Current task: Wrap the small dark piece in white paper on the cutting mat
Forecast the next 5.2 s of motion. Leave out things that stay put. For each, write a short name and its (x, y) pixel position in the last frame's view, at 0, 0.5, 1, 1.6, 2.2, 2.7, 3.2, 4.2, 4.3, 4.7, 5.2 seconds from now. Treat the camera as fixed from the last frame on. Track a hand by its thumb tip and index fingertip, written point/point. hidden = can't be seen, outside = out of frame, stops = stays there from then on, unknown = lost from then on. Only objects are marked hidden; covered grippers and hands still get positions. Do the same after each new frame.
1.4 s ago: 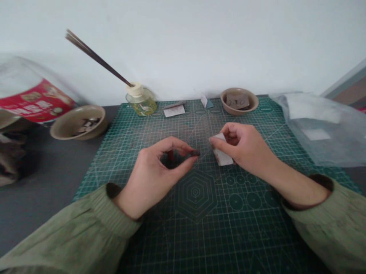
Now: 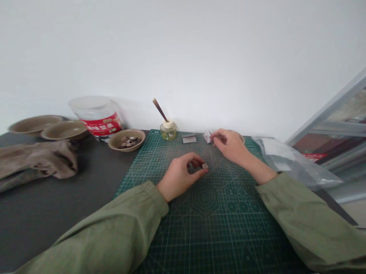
small dark piece: (205, 166) (206, 166) (209, 168) (209, 166) (208, 165) (206, 166) (207, 170) (210, 162) (210, 160) (215, 150) (218, 151)
left hand: (208, 171)/(204, 167) (209, 170)/(202, 165) (208, 172)/(206, 167) (209, 171)/(207, 164) (207, 170)/(207, 163) (207, 170)/(204, 164) (206, 172)/(207, 168) (210, 138)/(210, 131) (211, 138)/(211, 130) (208, 150)/(211, 134) (206, 151)/(211, 133)
right hand: (212, 139)/(209, 139) (208, 167)/(206, 166) (211, 168)/(209, 166) (210, 173)/(211, 163) (210, 171)/(210, 158) (208, 170)/(208, 169) (207, 174)/(205, 170) (206, 168)/(210, 163) (206, 167)/(210, 163) (216, 157)/(214, 148) (216, 155)/(217, 152)

